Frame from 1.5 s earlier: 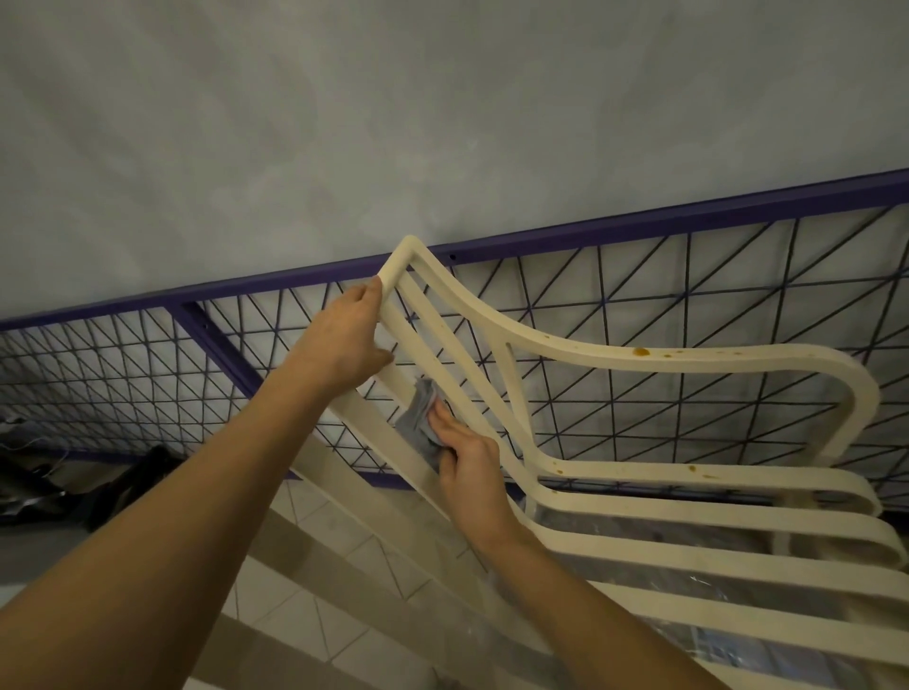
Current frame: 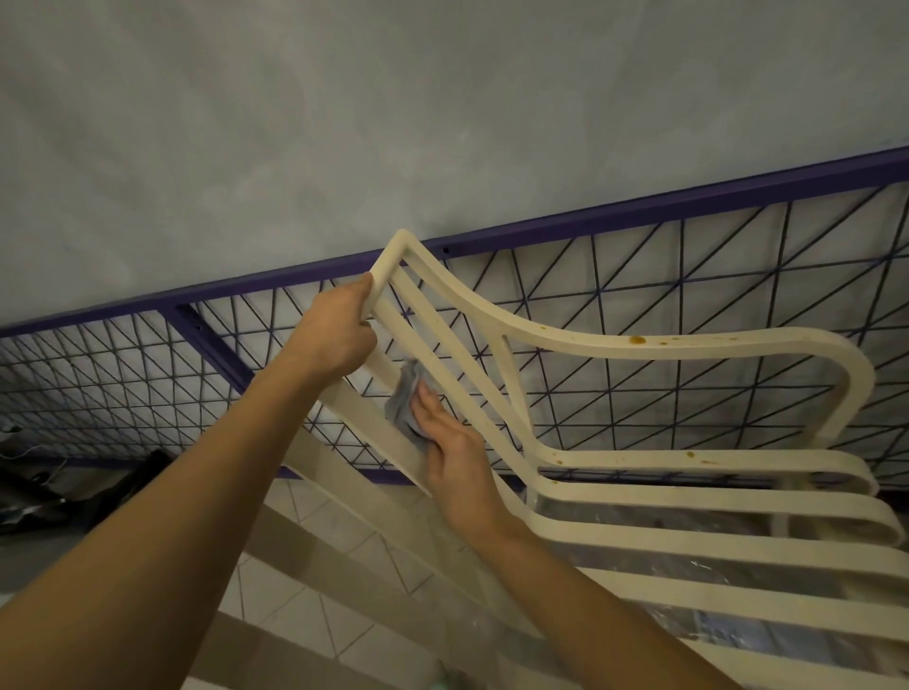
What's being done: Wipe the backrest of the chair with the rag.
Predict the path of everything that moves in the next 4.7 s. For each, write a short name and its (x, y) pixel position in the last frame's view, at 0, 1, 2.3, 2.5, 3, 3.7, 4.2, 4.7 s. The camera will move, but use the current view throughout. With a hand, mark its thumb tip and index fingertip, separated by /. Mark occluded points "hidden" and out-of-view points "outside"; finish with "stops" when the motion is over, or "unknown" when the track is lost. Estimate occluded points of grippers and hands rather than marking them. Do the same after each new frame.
gray cleaning rag: (406, 400) (422, 412) (381, 310) (385, 320) (447, 391) (442, 391) (486, 438) (536, 486)
left hand: (367, 319)/(367, 267) (366, 317)/(367, 264) (371, 317)/(373, 264) (370, 314)/(370, 264) (368, 319)/(383, 270) (384, 339)/(384, 277) (451, 404)/(458, 374) (485, 442)/(489, 424)
right hand: (425, 437)/(415, 385) (439, 452)/(431, 402) (382, 328)/(376, 303) (392, 346)/(384, 291) (442, 399)/(440, 397) (454, 416)/(448, 368) (496, 453)/(488, 416) (516, 505)/(522, 492)

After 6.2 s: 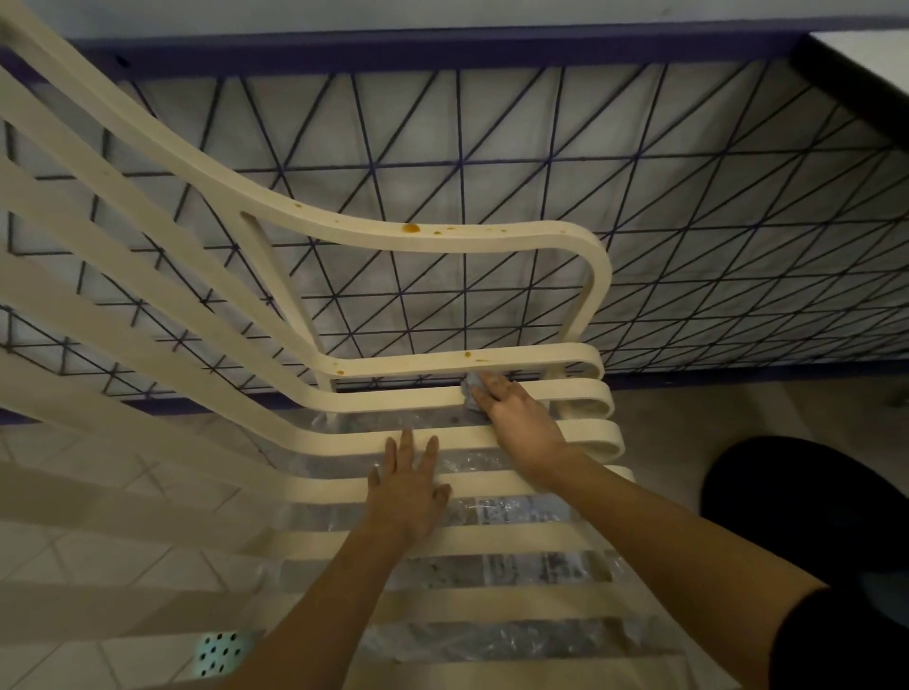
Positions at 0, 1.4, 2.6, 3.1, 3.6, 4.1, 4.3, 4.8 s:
gray cleaning rag: (476, 391) (523, 389) (510, 388) (427, 394) (584, 388) (544, 426) (527, 439) (528, 429)
left hand: (447, 479)/(432, 431) (429, 475)/(421, 429) (446, 457)/(429, 412) (445, 460)/(420, 418) (445, 460)/(420, 416) (530, 423)/(513, 402) (507, 429)/(488, 399) (482, 411)/(456, 386)
right hand: (495, 411)/(473, 372) (552, 414)/(516, 377) (534, 417)/(508, 377) (470, 426)/(432, 393) (612, 412)/(585, 374) (562, 395)/(541, 394) (566, 399)/(546, 405) (551, 427)/(545, 406)

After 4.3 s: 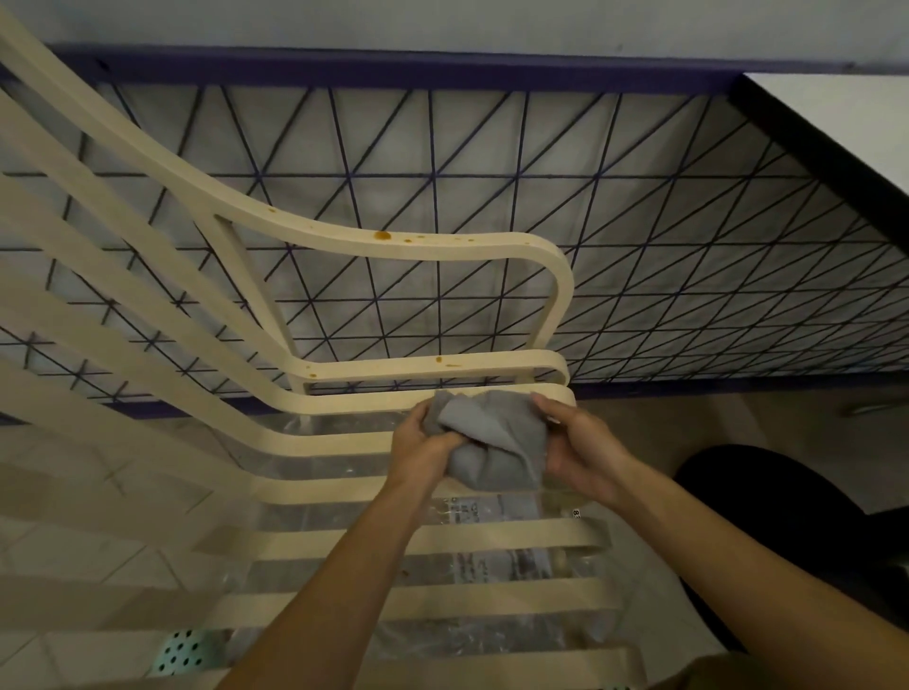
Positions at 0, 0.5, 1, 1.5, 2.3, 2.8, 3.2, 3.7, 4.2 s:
gray cleaning rag: (490, 438) (491, 429) (482, 408) (518, 337) (464, 361) (493, 362) (513, 358) (489, 358) (372, 367)
left hand: (471, 428)/(454, 400) (448, 411)/(424, 387) (472, 398)/(476, 399) (415, 407)/(411, 388) (396, 429)/(388, 391) (392, 427)/(386, 390) (390, 427)/(386, 391) (391, 428)/(368, 395) (369, 428)/(336, 405)
right hand: (527, 400)/(509, 405) (512, 426)/(508, 407) (482, 431)/(483, 378) (531, 347)/(519, 323) (439, 384)/(442, 347) (449, 379)/(470, 344) (500, 381)/(496, 347) (451, 376)/(468, 343) (346, 390)/(350, 354)

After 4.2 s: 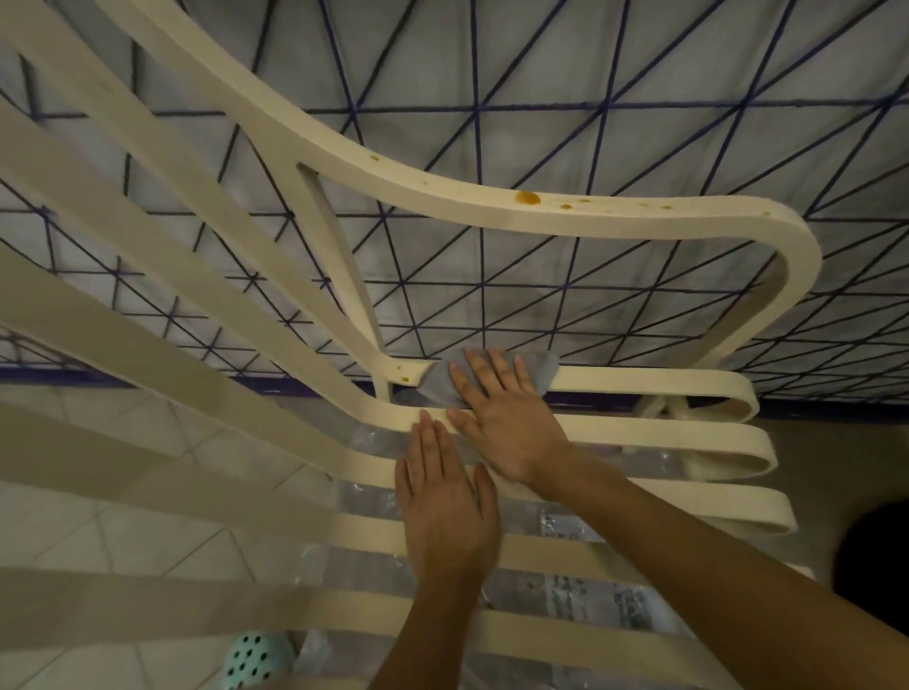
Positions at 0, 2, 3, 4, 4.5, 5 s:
gray cleaning rag: (483, 378) (306, 307) outside outside outside outside
left hand: (477, 462)/(433, 424) (371, 429)/(384, 432) outside outside outside outside
right hand: (449, 410)/(453, 357) (306, 303)/(290, 309) outside outside outside outside

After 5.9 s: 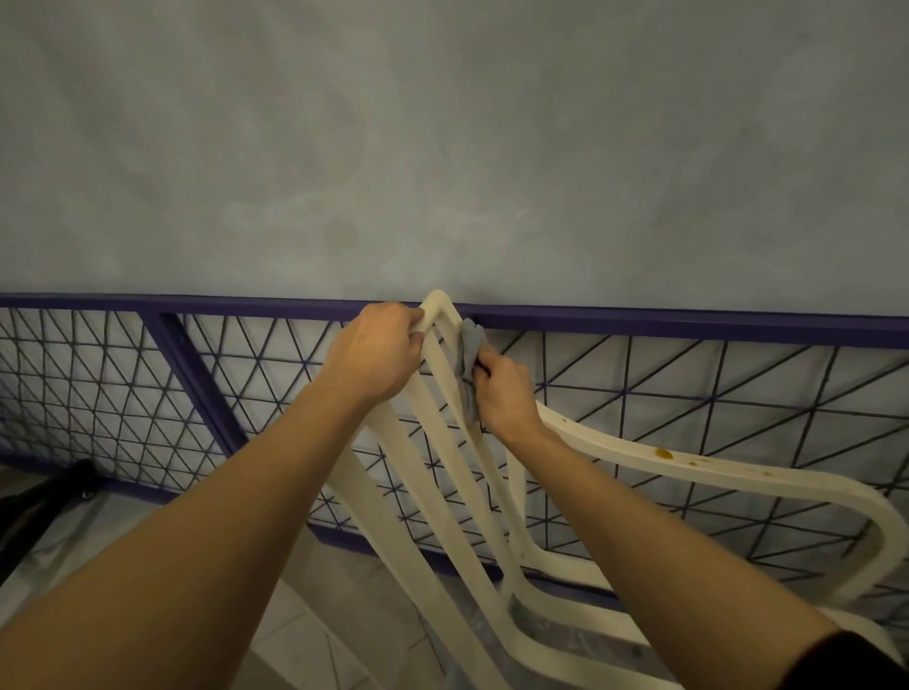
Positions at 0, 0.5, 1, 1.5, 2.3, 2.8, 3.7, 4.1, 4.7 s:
gray cleaning rag: (472, 357) (459, 338) (535, 404) (588, 434) (720, 468) (786, 480) (771, 479) (804, 479) (823, 481)
left hand: (421, 323)/(422, 302) (421, 325)/(421, 304) (492, 408)/(519, 367) (541, 463)/(557, 396) (613, 496)/(619, 433) (614, 502)/(622, 432) (616, 501)/(618, 432) stops
right hand: (475, 361)/(463, 356) (463, 365)/(458, 322) (551, 422)/(538, 406) (569, 451)/(556, 405) (710, 489)/(683, 438) (758, 511)/(743, 449) (752, 520)/(731, 459) (793, 509)/(809, 467) (791, 536)/(828, 477)

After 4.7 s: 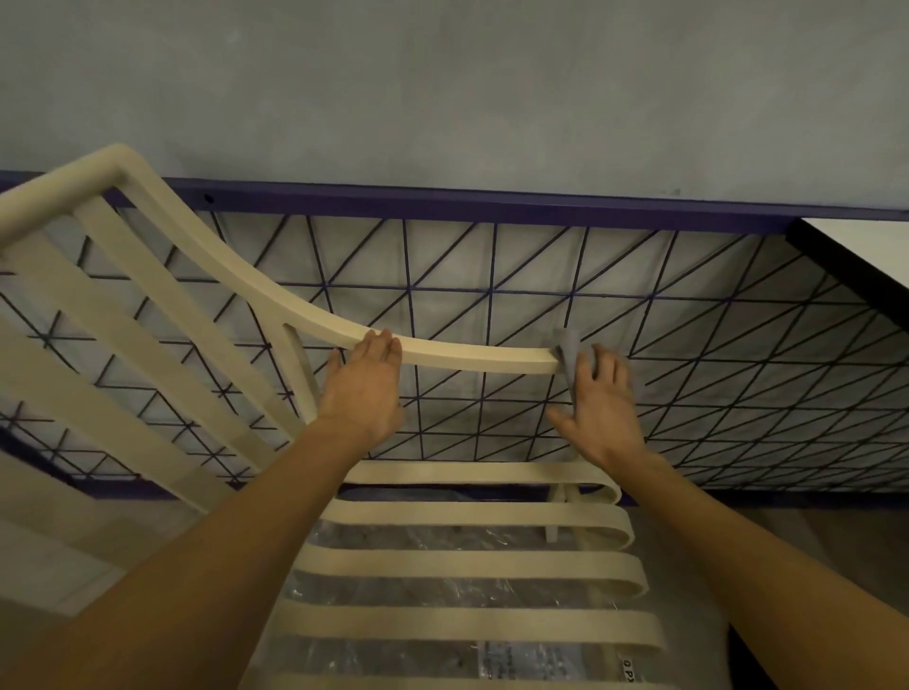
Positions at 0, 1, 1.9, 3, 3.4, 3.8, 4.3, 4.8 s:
gray cleaning rag: (571, 356) (504, 357) (558, 363) (606, 416) (608, 382) (614, 410) (559, 467) (452, 502)
left hand: (395, 395)/(393, 329) (402, 404)/(400, 332) (404, 401)/(410, 330) (403, 402)/(411, 334) (404, 400)/(411, 334) (404, 399)/(411, 332) (404, 401)/(413, 330) (395, 431)/(406, 354)
right hand: (544, 407)/(576, 352) (465, 375)/(475, 336) (570, 373)/(568, 343) (605, 407)/(611, 406) (599, 386)/(608, 375) (611, 413)/(620, 408) (557, 484)/(548, 455) (465, 517)/(448, 498)

